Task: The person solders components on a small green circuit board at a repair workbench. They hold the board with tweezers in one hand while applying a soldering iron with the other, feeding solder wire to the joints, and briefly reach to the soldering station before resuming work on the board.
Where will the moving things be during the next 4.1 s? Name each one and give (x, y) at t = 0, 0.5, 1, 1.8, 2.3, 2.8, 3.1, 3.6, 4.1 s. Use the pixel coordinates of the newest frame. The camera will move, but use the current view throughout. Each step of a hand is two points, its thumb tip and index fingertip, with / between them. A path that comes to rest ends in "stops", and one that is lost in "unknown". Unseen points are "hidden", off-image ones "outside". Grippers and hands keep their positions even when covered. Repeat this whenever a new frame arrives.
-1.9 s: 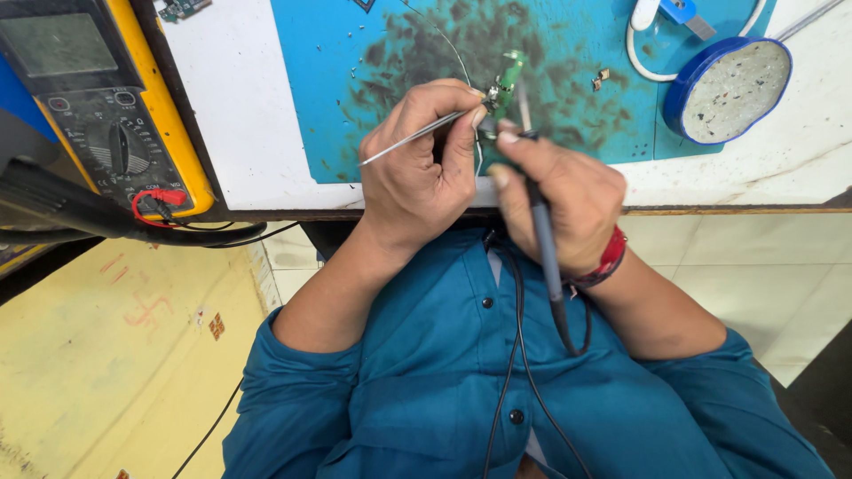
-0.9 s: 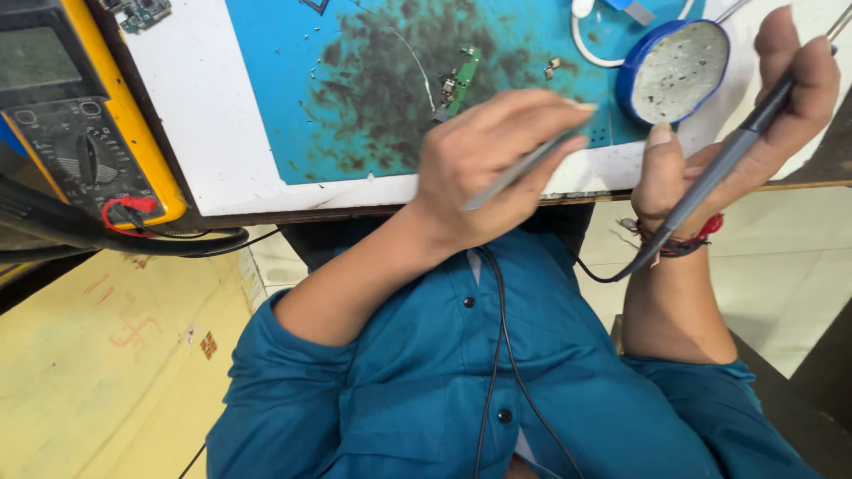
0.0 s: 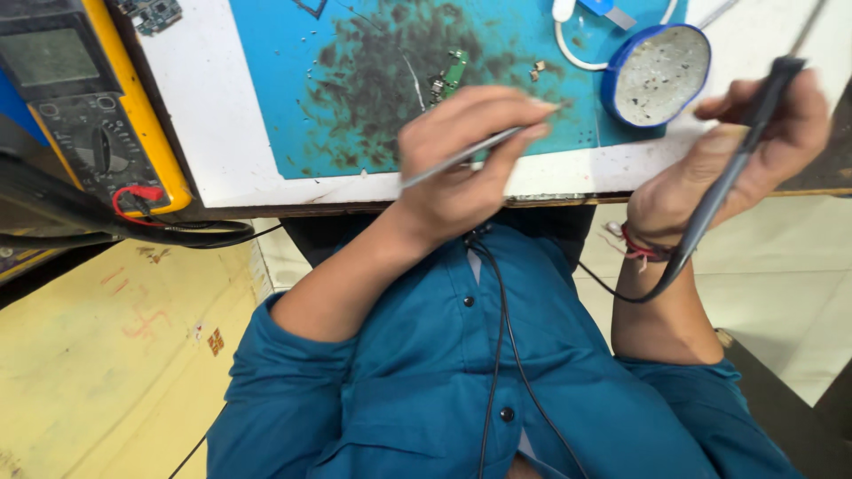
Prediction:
grey soldering iron: (739, 160) (584, 179) (570, 178) (573, 182) (563, 187) stops
metal tweezers: (473, 150) (391, 170) (412, 182) (393, 165) stops
left hand: (531, 127)/(534, 109) (433, 120)/(419, 113) (441, 125)/(432, 114) (427, 122)/(416, 111) (432, 121)/(419, 114) stops
right hand: (710, 137)/(794, 84) (509, 121)/(519, 111) (493, 124)/(507, 117) (494, 126)/(504, 118) (486, 130)/(499, 122) stops

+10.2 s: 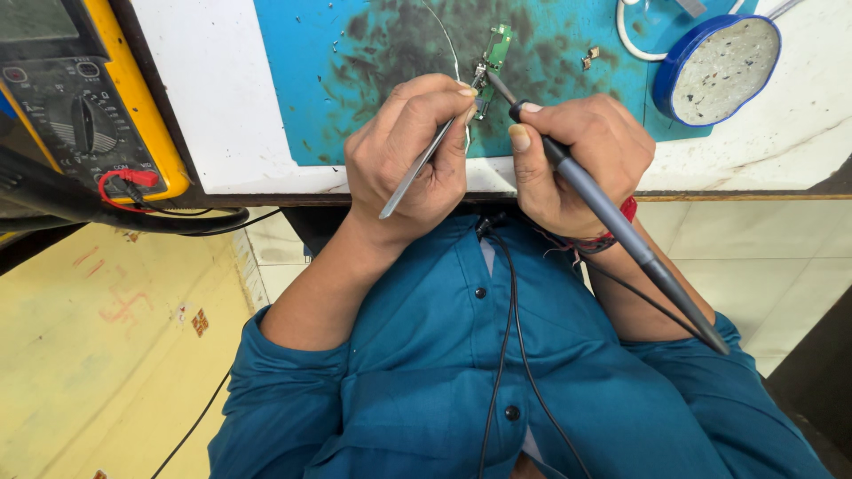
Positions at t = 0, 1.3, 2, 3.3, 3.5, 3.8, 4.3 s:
grey soldering iron: (598, 202) (595, 203) (597, 202) (664, 203) (653, 228) (577, 196) (570, 166)
metal tweezers: (427, 152) (428, 152) (428, 152) (413, 143) (410, 143) (367, 139) (356, 92)
left hand: (470, 106)/(461, 99) (469, 108)/(461, 101) (469, 107)/(461, 101) (464, 100)/(454, 93) (465, 111)/(454, 100) (432, 104)/(417, 91) (419, 81)/(404, 70)
right hand: (514, 120)/(532, 115) (514, 120)/(532, 115) (513, 121)/(532, 119) (576, 116)/(586, 107) (576, 142)/(587, 144) (548, 127)/(531, 102) (521, 91)/(552, 37)

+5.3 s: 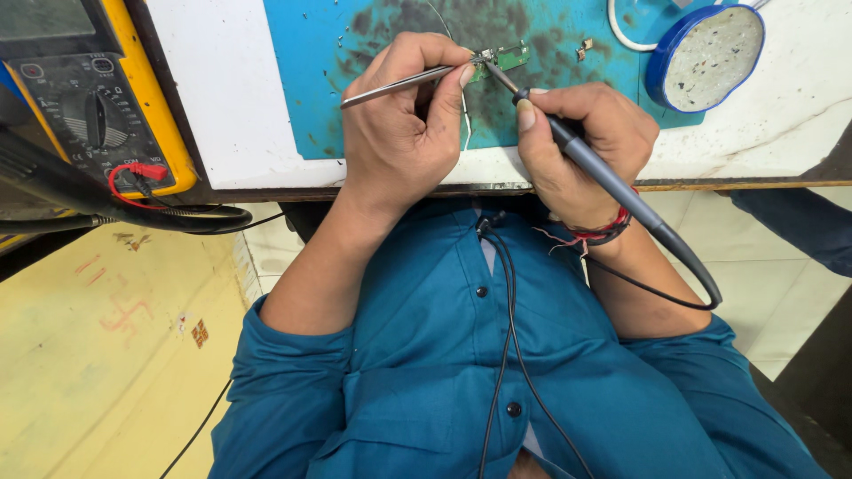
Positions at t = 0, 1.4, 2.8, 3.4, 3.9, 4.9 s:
grey soldering iron: (606, 177) (610, 181) (595, 189) (573, 194) (590, 193) (586, 190)
right hand: (528, 106)/(543, 102) (527, 107)/(542, 103) (527, 112)/(550, 102) (499, 115)/(525, 105) (508, 110)/(532, 103) (506, 107)/(532, 101)

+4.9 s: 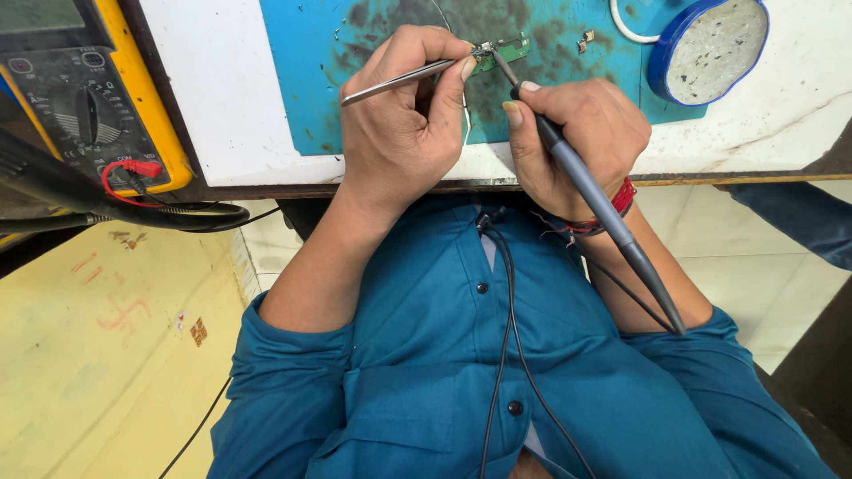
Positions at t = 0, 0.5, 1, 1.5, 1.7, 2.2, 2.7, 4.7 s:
grey soldering iron: (587, 185) (585, 183) (584, 183) (582, 181) (584, 182) (584, 178) (674, 96) hidden
metal tweezers: (410, 77) (410, 76) (410, 77) (409, 77) (410, 78) (409, 78) (407, 76) (321, 182)
left hand: (465, 57)/(459, 51) (466, 56)/(458, 52) (465, 58)/(459, 53) (465, 56)/(459, 52) (463, 57)/(458, 52) (465, 58)/(460, 54) (464, 55)/(460, 46) (355, 140)/(341, 155)
right hand: (505, 101)/(532, 94) (505, 100)/(528, 92) (503, 100)/(529, 91) (504, 99)/(529, 91) (505, 99)/(529, 92) (508, 98)/(532, 93) (709, 78)/(661, 96) outside

